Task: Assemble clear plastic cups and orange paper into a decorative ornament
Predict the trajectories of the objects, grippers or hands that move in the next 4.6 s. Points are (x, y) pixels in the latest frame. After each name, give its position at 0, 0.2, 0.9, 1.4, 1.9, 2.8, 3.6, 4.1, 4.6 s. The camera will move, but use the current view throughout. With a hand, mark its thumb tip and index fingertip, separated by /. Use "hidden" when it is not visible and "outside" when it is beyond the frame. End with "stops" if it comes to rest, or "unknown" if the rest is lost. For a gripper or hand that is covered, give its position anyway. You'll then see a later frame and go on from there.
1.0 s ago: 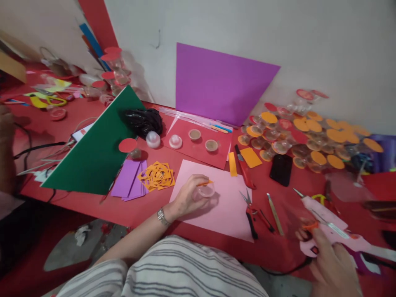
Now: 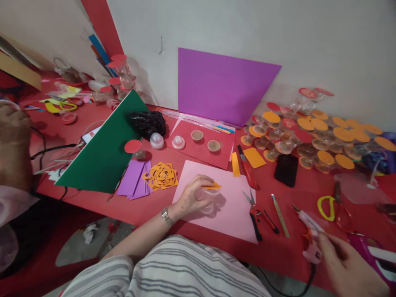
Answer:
left hand: (216, 203)/(214, 187) (219, 207)/(216, 192) (212, 202)/(206, 184) (206, 188)/(211, 189) (220, 201)/(226, 197) (204, 196)/(203, 194) (194, 210)/(203, 176) (195, 210)/(203, 179) (198, 208)/(206, 176)

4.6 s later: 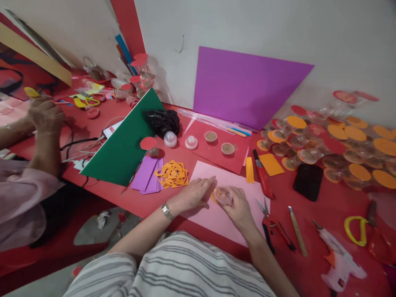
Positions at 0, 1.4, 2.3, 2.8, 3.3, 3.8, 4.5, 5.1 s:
clear plastic cup ornament with orange paper disc: (222, 196) (222, 192) (225, 192) (225, 205) (238, 200) (232, 193) (228, 198) (225, 197)
right hand: (220, 196)/(220, 190) (221, 195)/(223, 185) (221, 194)/(224, 185) (224, 204)/(224, 198) (235, 202)/(238, 197) (229, 194)/(232, 189) (228, 201)/(229, 192) (225, 199)/(226, 192)

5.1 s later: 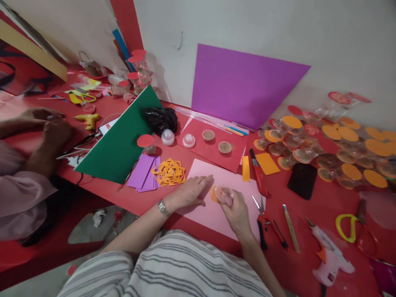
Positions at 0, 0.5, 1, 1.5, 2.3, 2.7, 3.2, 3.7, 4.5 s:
clear plastic cup ornament with orange paper disc: (222, 196) (221, 192) (223, 195) (241, 193) (233, 202) (224, 203) (232, 202) (226, 200) (236, 199)
right hand: (222, 197)/(223, 191) (220, 195)/(223, 185) (220, 194)/(222, 188) (236, 193)/(241, 188) (228, 201)/(232, 194) (225, 201)/(228, 196) (227, 205)/(235, 193) (225, 200)/(228, 192) (233, 200)/(237, 194)

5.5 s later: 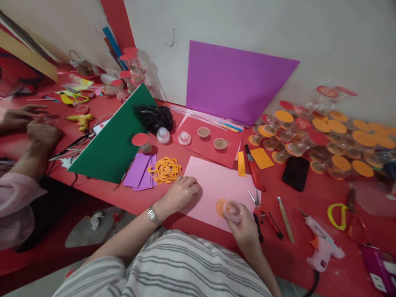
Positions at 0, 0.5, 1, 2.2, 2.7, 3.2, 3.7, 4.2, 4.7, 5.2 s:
clear plastic cup ornament with orange paper disc: (228, 210) (229, 210) (229, 210) (231, 192) (225, 193) (227, 199) stops
left hand: (195, 189)/(197, 188) (194, 194)/(199, 193) (195, 200)/(198, 200) (202, 209)/(204, 209) (207, 207)/(207, 207) (202, 197)/(209, 191) (208, 194)/(214, 189) (195, 188)/(204, 181) (198, 183)/(207, 177) (194, 186)/(205, 180)
right hand: (227, 213)/(229, 205) (227, 212)/(229, 205) (228, 212)/(228, 205) (227, 192)/(232, 186) (223, 194)/(226, 187) (225, 201)/(229, 195) stops

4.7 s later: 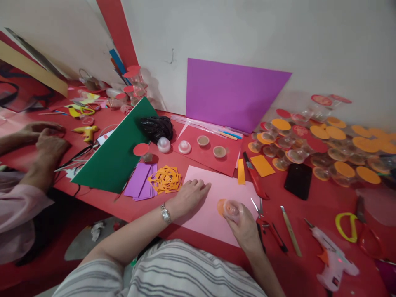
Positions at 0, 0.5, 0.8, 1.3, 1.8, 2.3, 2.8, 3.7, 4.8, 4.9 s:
clear plastic cup ornament with orange paper disc: (229, 209) (229, 209) (229, 210) (231, 211) (229, 199) (223, 200) (225, 209) (219, 214) (217, 205) (219, 201)
left hand: (199, 192)/(208, 186) (195, 195)/(206, 189) (196, 196)/(205, 191) (198, 199)/(206, 193) (204, 218)/(208, 199) (204, 218)/(208, 199) (216, 193)/(216, 196) (210, 196)/(210, 200) (205, 197)/(206, 196) (204, 197)/(205, 198)
right hand: (227, 212)/(229, 204) (228, 213)/(229, 205) (228, 213)/(230, 204) (226, 215)/(231, 205) (224, 202)/(225, 196) (220, 202)/(224, 195) (221, 208)/(222, 196) (226, 200)/(224, 209) (214, 205)/(215, 199) (216, 203)/(217, 197)

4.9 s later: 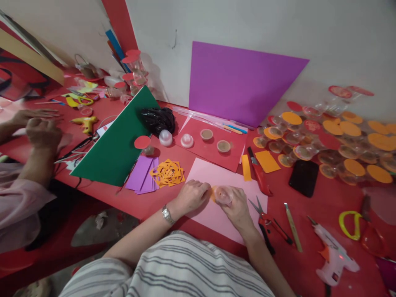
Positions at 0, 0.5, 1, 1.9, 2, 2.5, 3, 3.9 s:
clear plastic cup ornament with orange paper disc: (221, 196) (223, 195) (221, 197) (227, 196) (224, 198) (231, 185) (222, 177) (225, 182)
left hand: (206, 192)/(207, 192) (207, 192)/(206, 194) (206, 192)/(206, 195) (206, 171)/(225, 178) (208, 171)/(228, 178) (215, 163)/(232, 169) (210, 157)/(224, 162) (212, 164)/(224, 166)
right hand: (218, 198)/(219, 191) (217, 198)/(223, 188) (219, 197)/(220, 192) (220, 200)/(225, 190) (218, 202)/(223, 193) (224, 189)/(229, 180) (219, 181)/(222, 170) (219, 184)/(223, 175)

